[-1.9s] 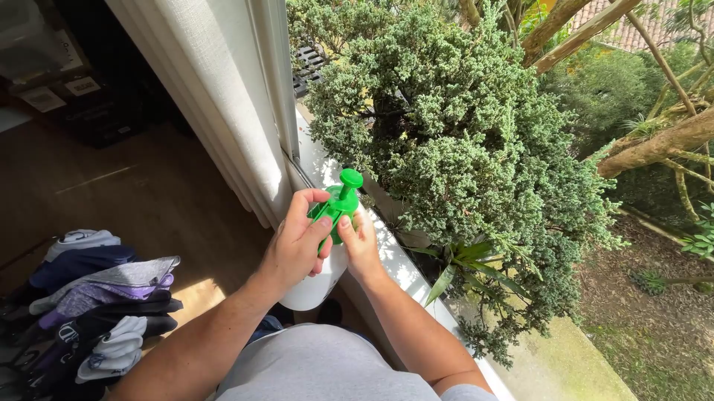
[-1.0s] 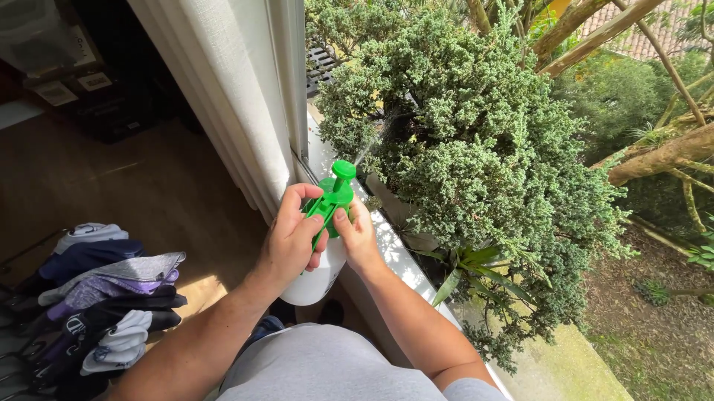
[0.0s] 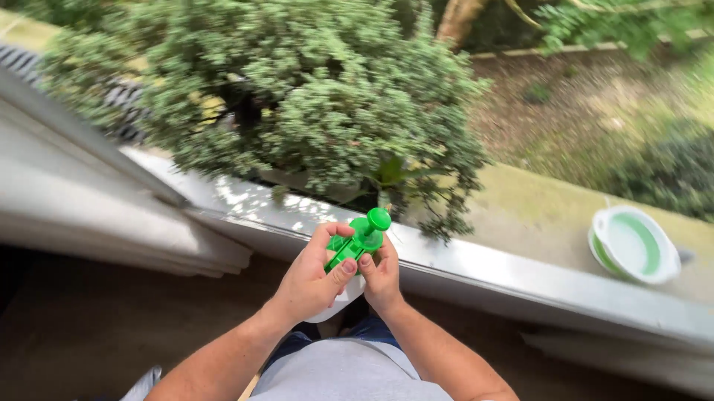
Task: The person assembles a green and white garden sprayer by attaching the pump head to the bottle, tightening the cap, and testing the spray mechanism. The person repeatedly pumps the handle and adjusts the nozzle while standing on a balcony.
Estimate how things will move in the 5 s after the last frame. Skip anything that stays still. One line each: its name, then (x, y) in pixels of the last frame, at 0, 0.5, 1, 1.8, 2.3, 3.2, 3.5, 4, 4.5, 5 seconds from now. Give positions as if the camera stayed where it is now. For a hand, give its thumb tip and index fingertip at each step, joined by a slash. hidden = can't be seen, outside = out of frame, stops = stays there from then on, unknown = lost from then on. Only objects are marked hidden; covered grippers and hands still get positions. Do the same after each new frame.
green and white pump sprayer: (349, 256) (544, 290) (650, 278) (609, 204) (579, 214) (569, 219) (568, 224) (585, 222) (604, 218) (584, 223)
left hand: (356, 259)/(353, 237) (541, 306)/(536, 267) (661, 282)/(639, 248) (608, 211)/(585, 181) (587, 223)/(557, 195) (557, 206)/(556, 199) (602, 219)/(593, 207) (637, 198)/(612, 199) (676, 184)/(651, 188) (626, 202)/(605, 205)
right hand: (361, 251)/(357, 241) (561, 296)/(547, 278) (656, 281)/(644, 264) (661, 190)/(612, 196) (603, 189)/(571, 204) (576, 216)/(587, 199) (564, 218)/(571, 206) (572, 211)/(578, 206) (575, 212)/(583, 203) (574, 210)/(579, 209)

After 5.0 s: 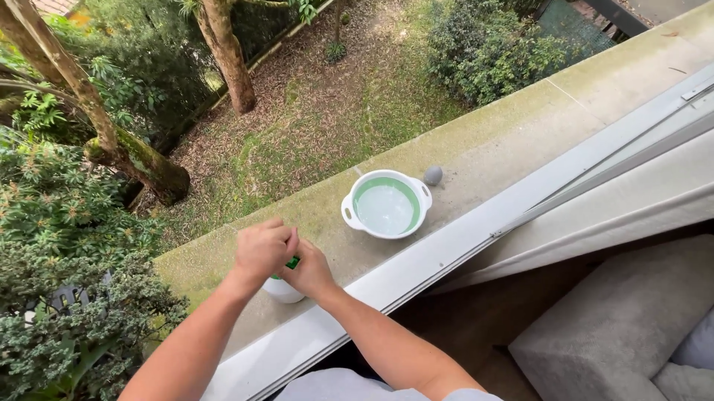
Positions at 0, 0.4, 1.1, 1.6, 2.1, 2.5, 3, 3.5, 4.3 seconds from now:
left hand: (296, 229)/(282, 247) (291, 224)/(279, 244) (295, 229)/(281, 249) (283, 205)/(266, 235) (293, 216)/(273, 238) (279, 210)/(264, 237) (286, 211)/(272, 238) (288, 210)/(274, 234) (296, 238)/(284, 256)
right hand: (273, 263)/(280, 255) (273, 265)/(284, 259) (272, 263)/(280, 251) (271, 267)/(279, 242) (269, 266)/(277, 243) (280, 271)/(290, 254) (282, 270)/(291, 257) (283, 269)/(293, 253) (287, 272)/(295, 264)

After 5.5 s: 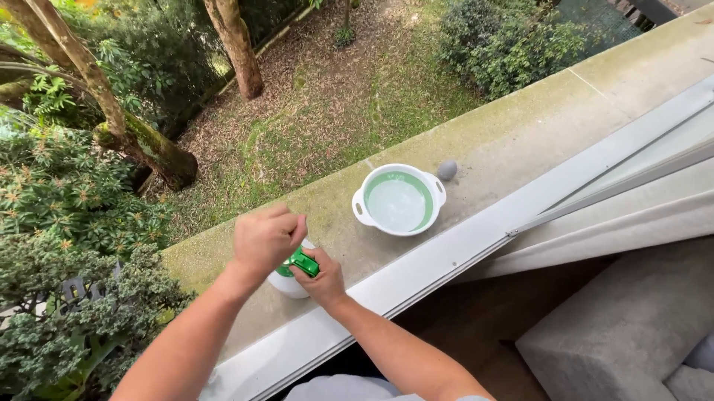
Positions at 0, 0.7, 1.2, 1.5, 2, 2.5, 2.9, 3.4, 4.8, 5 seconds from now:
left hand: (304, 215)/(287, 239) (304, 231)/(291, 254) (302, 212)/(284, 238) (298, 218)/(283, 245) (305, 232)/(292, 254) (292, 211)/(276, 240) (296, 222)/(284, 248) (305, 226)/(290, 248) (297, 204)/(278, 233) (291, 207)/(277, 236)

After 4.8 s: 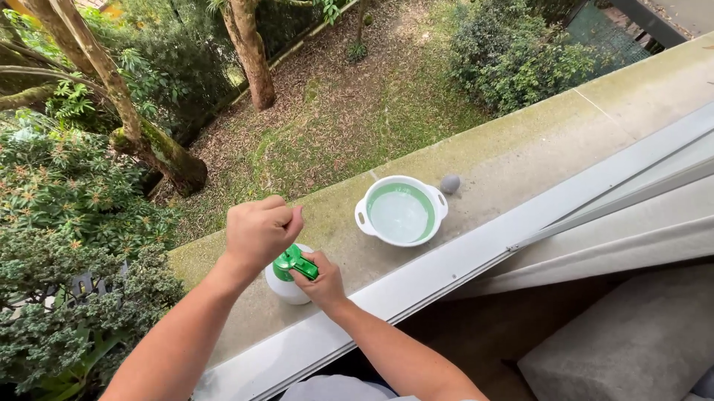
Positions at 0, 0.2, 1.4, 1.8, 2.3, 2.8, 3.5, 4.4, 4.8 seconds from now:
green and white pump sprayer: (290, 270) (292, 270) (296, 275) (295, 278) (289, 269) (286, 264) (220, 362) outside outside
left hand: (299, 208)/(280, 235) (294, 210)/(279, 238) (299, 220)/(287, 245) (305, 238)/(293, 257) (296, 276)/(297, 287) (307, 269)/(315, 266) (214, 384)/(258, 388) outside outside
right hand: (292, 270)/(303, 259) (292, 270)/(304, 258) (291, 271)/(303, 260) (295, 273)/(304, 264) (316, 267)/(306, 253) (292, 235)/(274, 245) (197, 305)/(189, 325) outside outside

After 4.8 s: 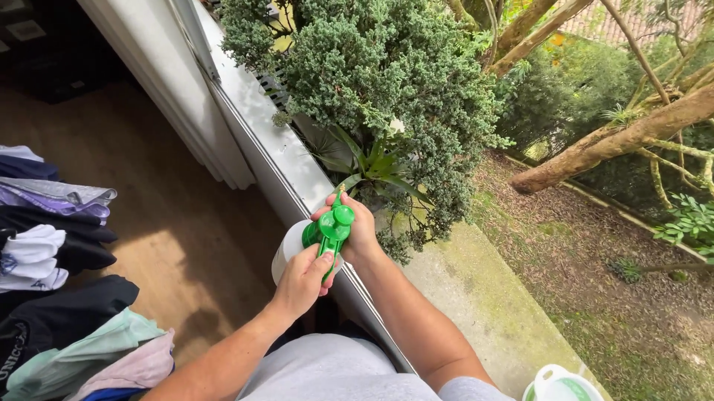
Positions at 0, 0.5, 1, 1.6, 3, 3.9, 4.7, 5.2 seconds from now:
green and white pump sprayer: (320, 237) (320, 237) (318, 241) (319, 243) (271, 213) (228, 176) (216, 170) (206, 171)
left hand: (330, 253)/(334, 272) (329, 252)/(336, 265) (327, 252)/(332, 266) (327, 253)/(332, 268) (266, 221)/(269, 237) (214, 186)/(218, 199) (204, 174)/(208, 188) (197, 178)/(201, 191)
right hand: (342, 194)/(327, 201) (341, 192)/(326, 202) (338, 194)/(324, 203) (336, 193)/(321, 204) (301, 172)/(286, 179) (266, 143)/(251, 147) (256, 138)/(242, 143) (243, 137)/(229, 141)

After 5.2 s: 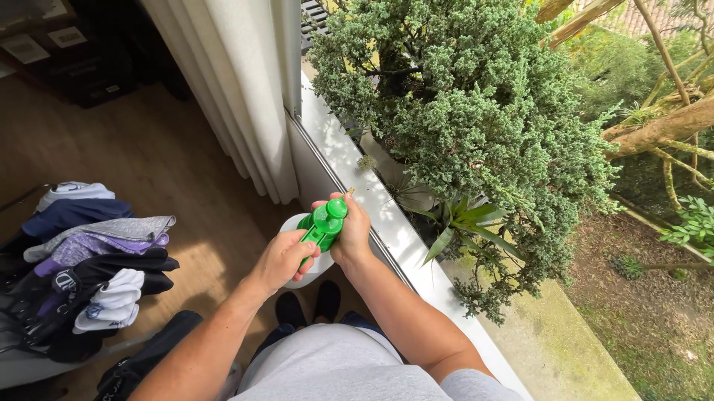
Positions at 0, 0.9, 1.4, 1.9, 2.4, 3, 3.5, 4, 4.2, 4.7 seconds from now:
green and white pump sprayer: (316, 234) (312, 240) (313, 243) (308, 248) (304, 250) (301, 253) (303, 251) (305, 249) (305, 247) (309, 240)
left hand: (313, 246)/(316, 258) (308, 252)/(312, 265) (311, 250)/(313, 265) (306, 254)/(308, 269) (303, 257)/(304, 270) (300, 257)/(302, 272) (308, 250)/(307, 269) (305, 250)/(306, 267) (307, 249)/(307, 265) (307, 241)/(310, 259)
right hand: (348, 195)/(331, 197) (341, 198)/(327, 201) (342, 200)/(327, 203) (336, 205)/(322, 209) (334, 206)/(319, 209) (330, 207)/(314, 211) (332, 206)/(315, 209) (334, 204)/(316, 207) (334, 203)/(316, 206) (341, 195)/(323, 199)

